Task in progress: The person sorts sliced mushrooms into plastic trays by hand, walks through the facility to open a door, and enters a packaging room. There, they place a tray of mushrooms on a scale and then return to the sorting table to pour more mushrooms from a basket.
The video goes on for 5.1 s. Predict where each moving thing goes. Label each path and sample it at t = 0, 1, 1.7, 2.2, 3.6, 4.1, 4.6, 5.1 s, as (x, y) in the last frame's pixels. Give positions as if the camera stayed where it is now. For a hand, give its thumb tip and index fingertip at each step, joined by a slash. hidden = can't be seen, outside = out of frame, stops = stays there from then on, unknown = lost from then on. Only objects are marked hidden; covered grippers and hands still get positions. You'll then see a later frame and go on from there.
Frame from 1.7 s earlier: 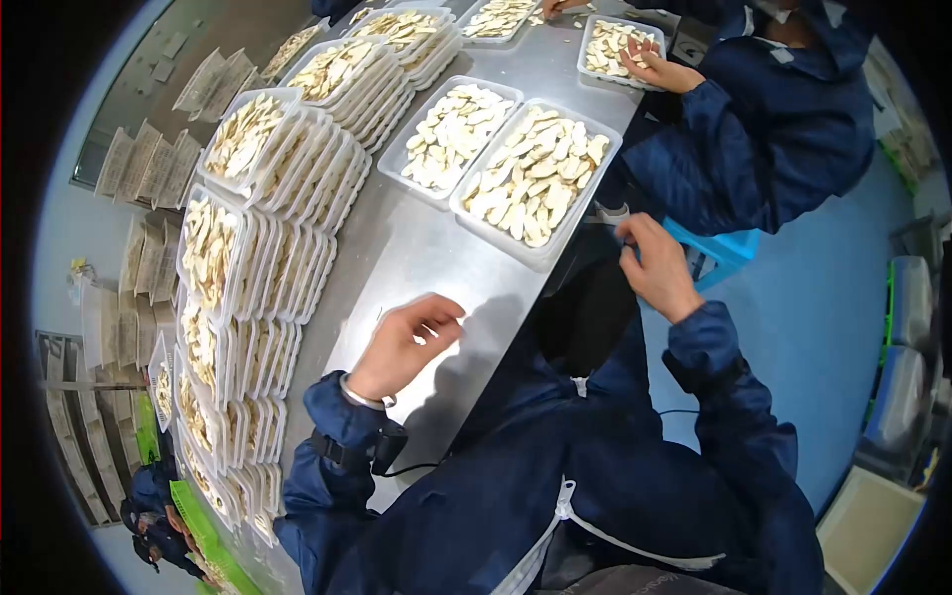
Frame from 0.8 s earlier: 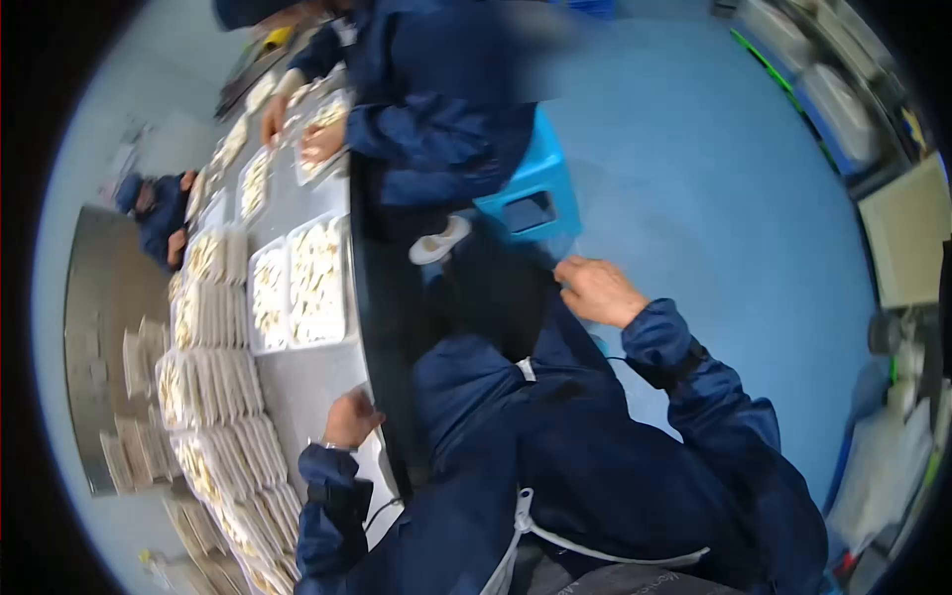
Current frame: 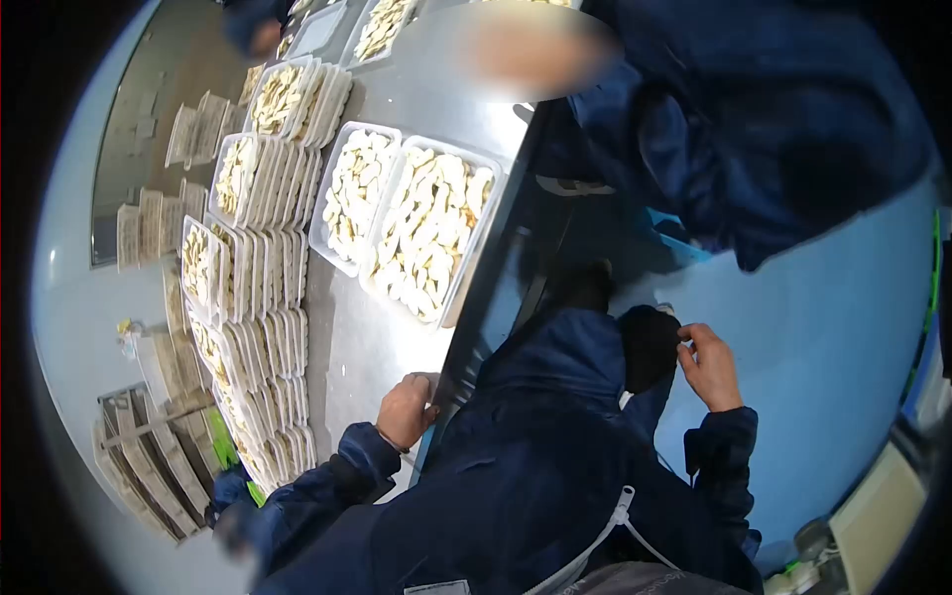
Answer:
left hand: (434, 408)/(428, 393) (789, 354)/(776, 341) (898, 159)/(885, 150) unknown
right hand: (683, 347)/(685, 336) (913, 423)/(912, 411) (926, 345)/(921, 349) unknown

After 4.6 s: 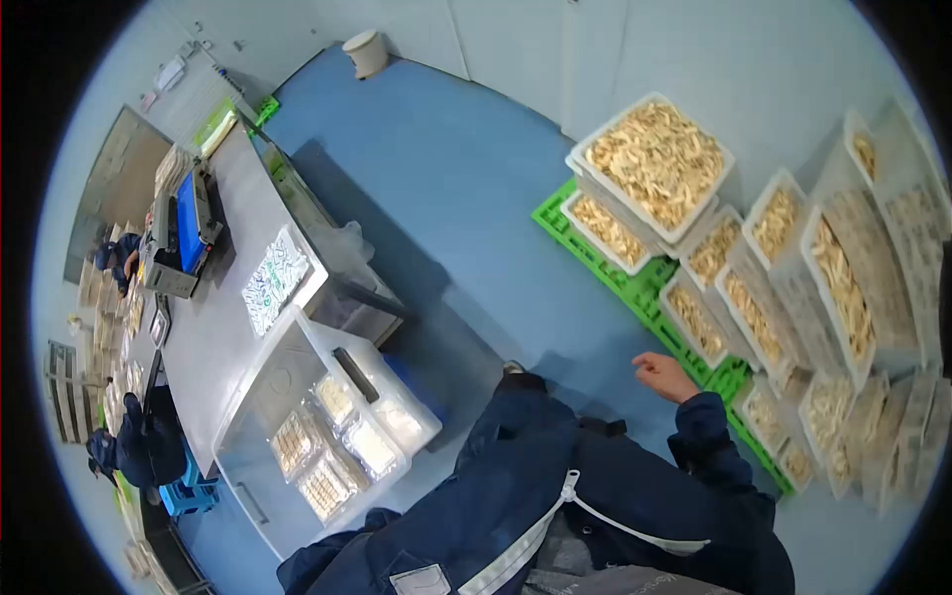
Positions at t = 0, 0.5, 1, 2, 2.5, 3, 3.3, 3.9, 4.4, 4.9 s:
white door with metal lever handle: (513, 37) (513, 37) (513, 37) outside outside outside outside outside outside outside
left hand: (385, 474)/(381, 465) (377, 236)/(372, 229) (396, 81)/(394, 81) (397, 12)/(397, 14) outside outside outside outside outside outside
right hand: (639, 374)/(637, 365) (544, 171)/(544, 171) outside outside outside outside outside outside outside outside

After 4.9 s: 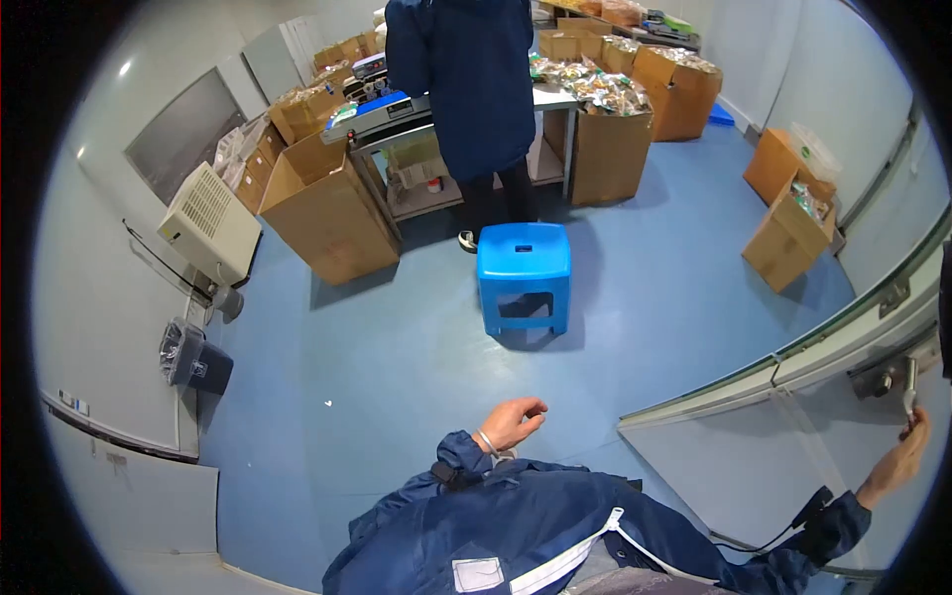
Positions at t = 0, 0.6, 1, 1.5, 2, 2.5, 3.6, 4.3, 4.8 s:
left hand: (540, 419)/(542, 410) (498, 399)/(503, 392) (504, 409)/(510, 401) (518, 404)/(524, 397) (513, 392)/(518, 385) (500, 388)/(506, 381) (500, 383)/(505, 377) (505, 395)/(513, 385) (546, 420)/(570, 406)
right hand: (921, 429)/(919, 407) (921, 397)/(919, 398) (928, 393)/(918, 396) (925, 400)/(911, 417) (924, 403)/(921, 412) (919, 419)/(916, 424) (926, 409)/(911, 435) (919, 417)/(921, 408) (923, 400)/(910, 424)

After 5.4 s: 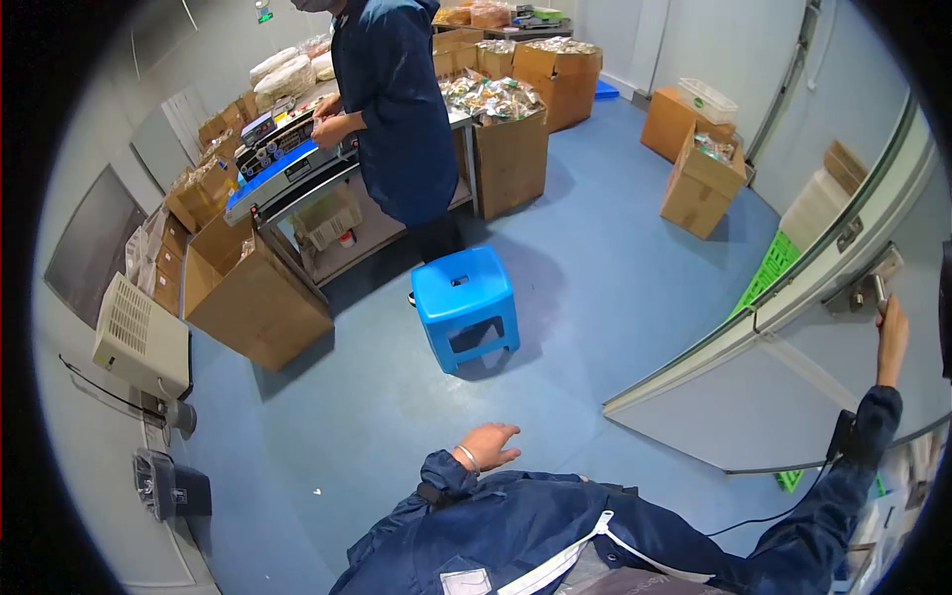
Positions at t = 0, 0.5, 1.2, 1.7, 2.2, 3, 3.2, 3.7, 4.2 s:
left hand: (518, 452)/(516, 429) (522, 450)/(521, 427) (455, 345)/(421, 299) (481, 381)/(478, 371) (536, 424)/(535, 411) (538, 427)/(537, 412) (538, 427)/(537, 413) (538, 429)/(537, 414) (539, 434)/(539, 421)
right hand: (888, 309)/(887, 300) (884, 300)/(875, 325) stops

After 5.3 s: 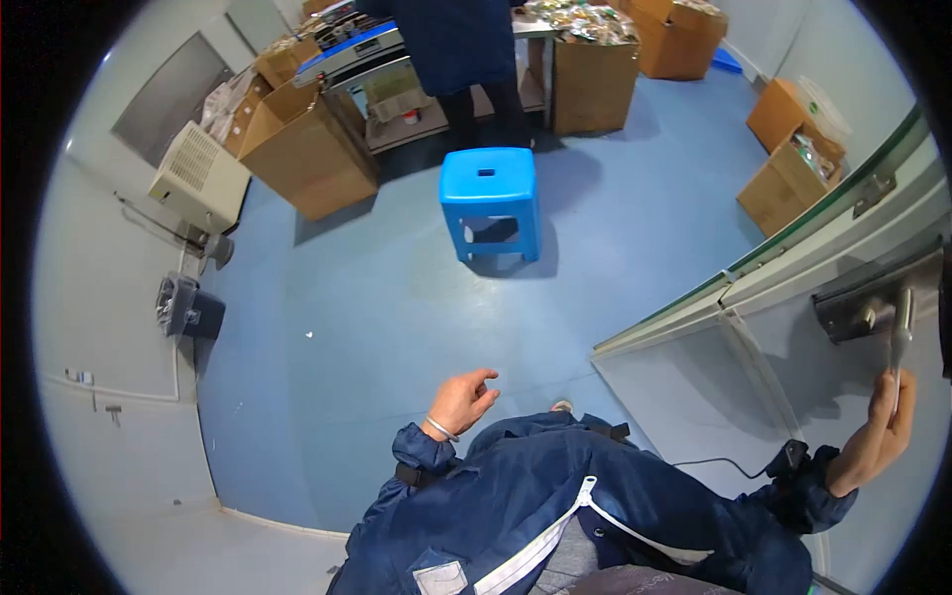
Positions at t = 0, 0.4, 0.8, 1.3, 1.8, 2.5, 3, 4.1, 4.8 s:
white door with metal lever handle: (833, 394) (835, 344) (833, 299) (815, 313) (814, 316) (816, 317) (820, 313) (814, 280) (814, 306)
left hand: (496, 394)/(494, 376) (470, 463)/(463, 447) (467, 499)/(457, 483) (493, 501)/(481, 482) (496, 506)/(484, 487) (470, 506)/(463, 494) (467, 483)/(414, 460) (509, 558)/(495, 541) outside
right hand: (890, 378)/(881, 379) (889, 350)/(879, 353) (893, 339)/(877, 313) (896, 358)/(873, 334) (899, 367)/(873, 345) (900, 367)/(875, 341) (897, 367)/(872, 344) (888, 300)/(890, 270) (875, 385)/(846, 325)

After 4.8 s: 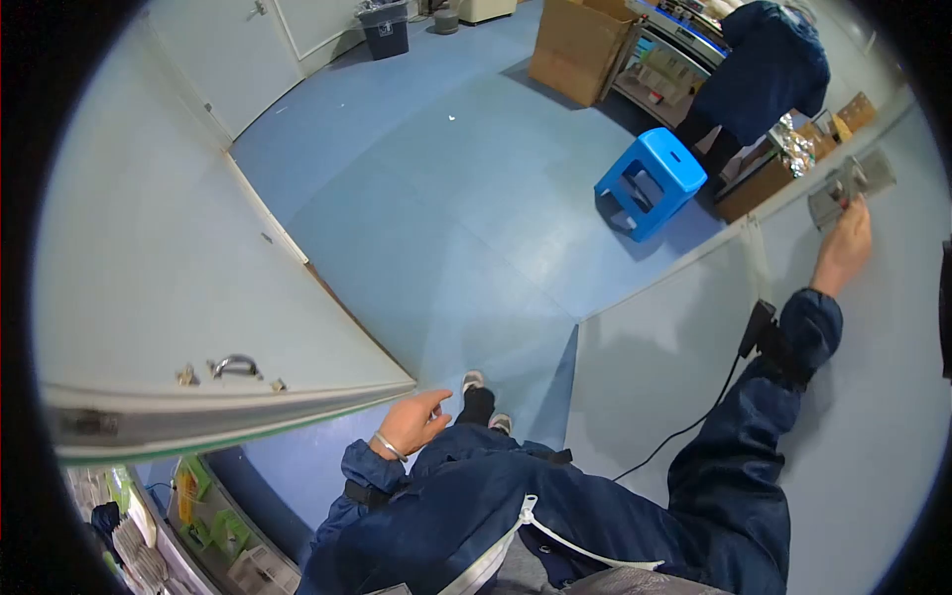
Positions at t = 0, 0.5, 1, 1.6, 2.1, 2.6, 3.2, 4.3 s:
white door with metal lever handle: (818, 335) (769, 314) (771, 280) (708, 306) (562, 567) (562, 567) (562, 567) (845, 293)
left hand: (446, 419)/(447, 396) (458, 538)/(452, 512) outside outside outside outside outside outside
right hand: (856, 198)/(846, 199) (848, 156)/(826, 141) (877, 143)/(840, 108) (845, 44)/(833, 26) unknown

